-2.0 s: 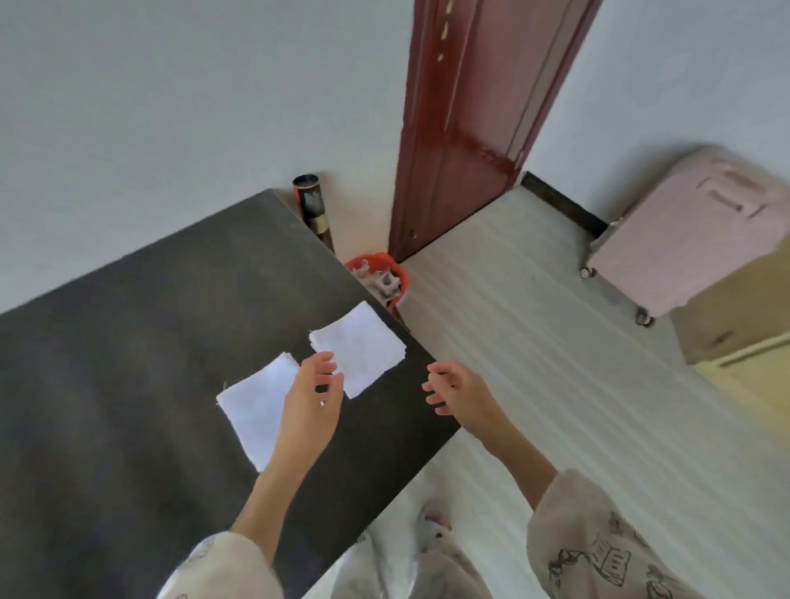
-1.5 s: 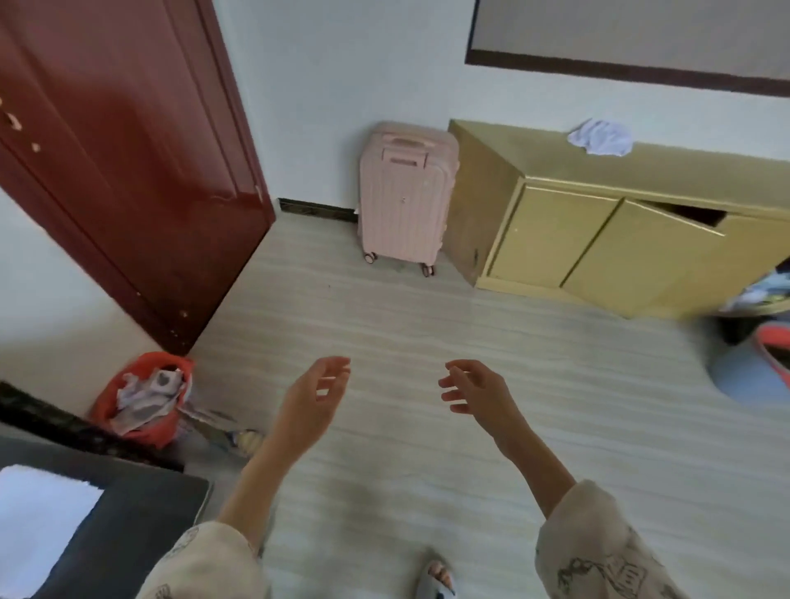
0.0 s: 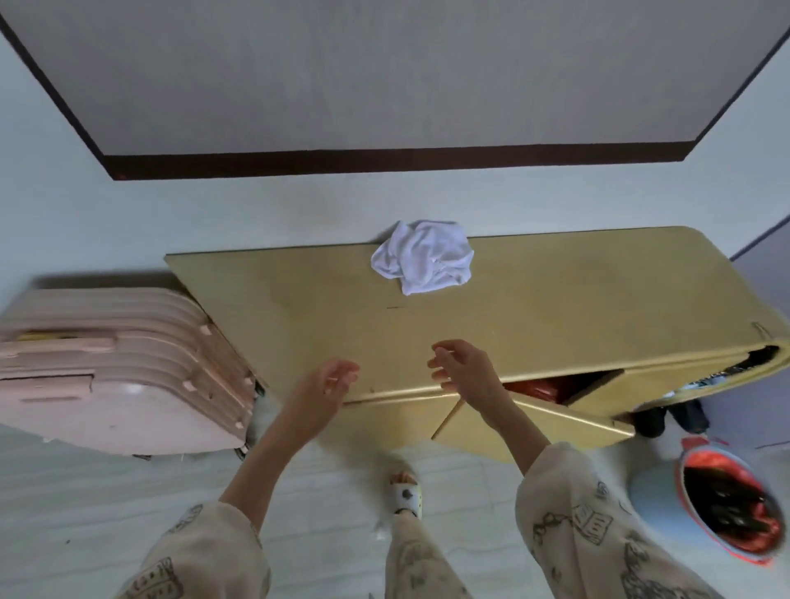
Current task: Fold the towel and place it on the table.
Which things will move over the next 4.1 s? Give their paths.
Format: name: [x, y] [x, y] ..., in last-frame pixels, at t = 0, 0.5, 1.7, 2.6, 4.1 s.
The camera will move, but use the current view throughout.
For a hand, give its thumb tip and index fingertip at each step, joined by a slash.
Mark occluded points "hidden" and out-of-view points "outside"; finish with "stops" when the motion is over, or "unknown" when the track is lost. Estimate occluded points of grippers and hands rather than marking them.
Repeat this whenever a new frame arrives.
small white towel: [430, 252] [430, 252] [417, 240] [370, 325] [375, 357]
left hand: [352, 373]/[360, 369] [376, 306]/[380, 306] [358, 194]/[368, 193] [311, 335]/[315, 334] [319, 315]/[317, 320]
right hand: [438, 352]/[431, 349] [420, 282]/[422, 274] [443, 136]/[437, 132] [431, 316]/[429, 314] [425, 310]/[427, 319]

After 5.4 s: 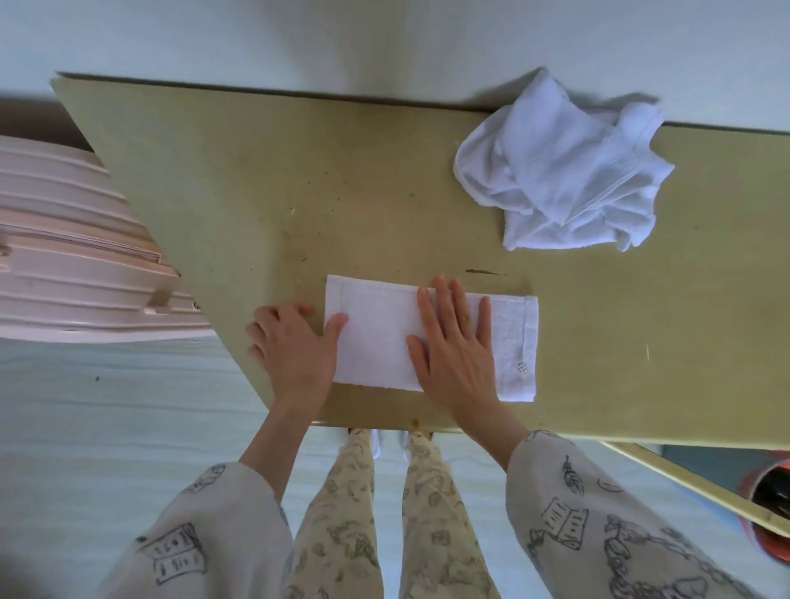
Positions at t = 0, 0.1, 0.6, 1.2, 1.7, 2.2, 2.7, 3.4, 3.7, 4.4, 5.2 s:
small white towel: [426, 337] [425, 338] [426, 342] [511, 346] [499, 345] [498, 348] [494, 349] [484, 350] [500, 358] [505, 384] hidden
left hand: [339, 313]/[302, 308] [340, 310]/[308, 310] [339, 316]/[327, 316] [511, 331]/[501, 313] [521, 337]/[521, 320] [455, 396]/[466, 369] [433, 403]/[468, 384] [470, 360]/[453, 304] [475, 340]/[454, 311] [512, 372]/[513, 344] unknown
right hand: [416, 331]/[428, 289] [415, 331]/[428, 290] [410, 333]/[425, 290] [554, 363]/[533, 363] [536, 365]/[521, 360] [541, 353]/[537, 355] [531, 381]/[540, 359] [494, 347]/[507, 305] [515, 345]/[520, 308] [504, 361]/[515, 318] unknown

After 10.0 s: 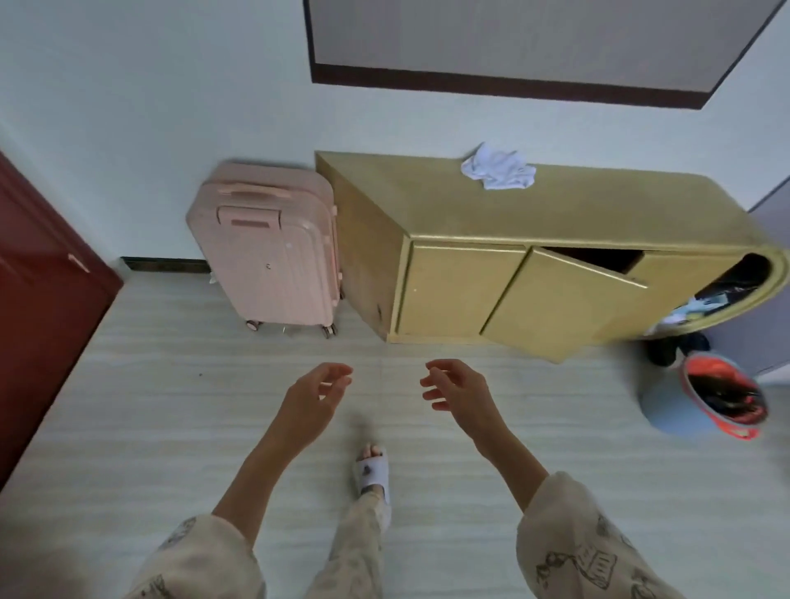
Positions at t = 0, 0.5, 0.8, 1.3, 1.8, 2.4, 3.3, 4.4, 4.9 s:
small white towel: [492, 164] [492, 164] [492, 164] [492, 164] [493, 159] [534, 121] [497, 189] [485, 227] [485, 226]
left hand: [346, 379]/[354, 375] [451, 188]/[454, 192] [482, 172]/[476, 181] [504, 166]/[503, 170] [501, 156]/[498, 151] [513, 97]/[499, 104] [465, 177]/[470, 172] [451, 194]/[450, 201] [452, 193]/[448, 196]
right hand: [434, 370]/[425, 367] [513, 189]/[507, 189] [530, 175]/[524, 175] [530, 163]/[523, 159] [517, 151]/[516, 151] [556, 72]/[557, 76] [540, 179]/[538, 184] [521, 201]/[520, 207] [522, 200]/[524, 204]

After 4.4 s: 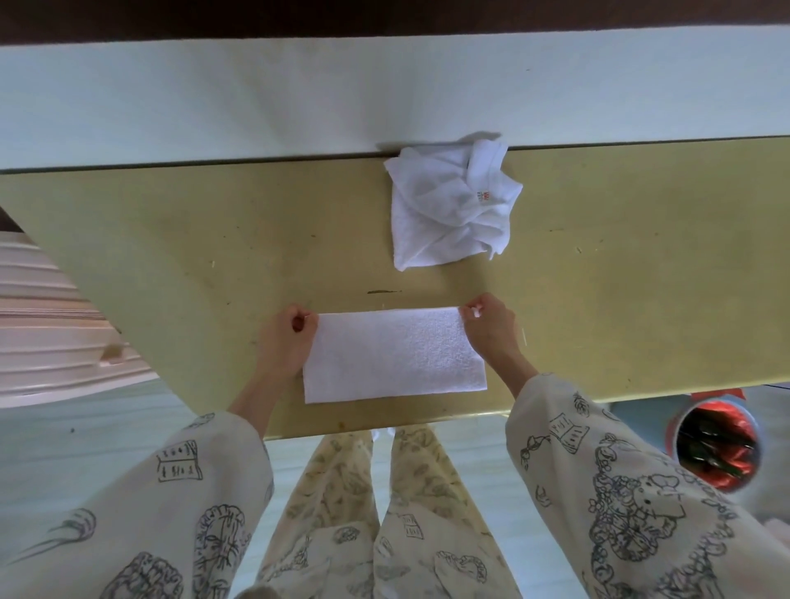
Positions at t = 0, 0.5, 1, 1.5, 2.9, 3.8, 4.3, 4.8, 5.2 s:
small white towel: [393, 354] [393, 354] [393, 353] [393, 351] [392, 350] [421, 329] stops
left hand: [310, 314]/[313, 319] [311, 314]/[305, 317] [306, 314]/[296, 312] [369, 351]/[369, 318] [317, 343]/[306, 335] [455, 323]/[450, 306] [462, 326]/[461, 309] [418, 332]/[422, 312] [394, 335]/[383, 331]
right hand: [468, 305]/[467, 306] [469, 304]/[477, 301] [471, 301]/[479, 297] [414, 347]/[421, 313] [367, 346]/[372, 308] [479, 340]/[468, 336] [480, 338]/[467, 335] [469, 340]/[470, 342] [467, 350]/[465, 347]

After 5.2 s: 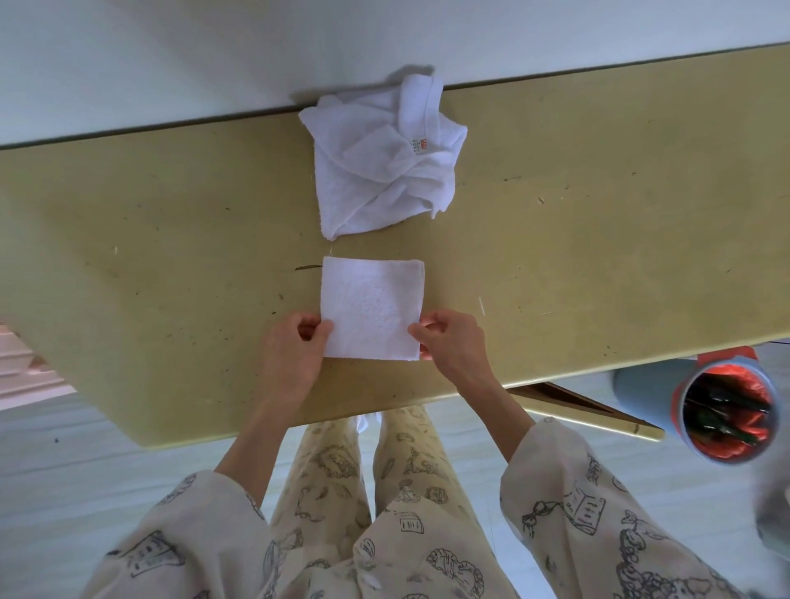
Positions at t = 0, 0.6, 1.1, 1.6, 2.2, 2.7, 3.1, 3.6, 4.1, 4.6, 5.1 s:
small white towel: [372, 309] [373, 307] [366, 310] [375, 319] [386, 341] [307, 349] outside hidden hidden hidden hidden
left hand: [326, 314]/[318, 311] [318, 307]/[326, 286] [356, 329]/[342, 269] [345, 294]/[343, 269] [380, 318]/[376, 302] [268, 320]/[285, 320] outside unknown
right hand: [414, 326]/[414, 323] [426, 310]/[430, 305] [383, 310]/[395, 269] [419, 290]/[422, 266] [417, 301]/[419, 285] [317, 305]/[320, 316] unknown

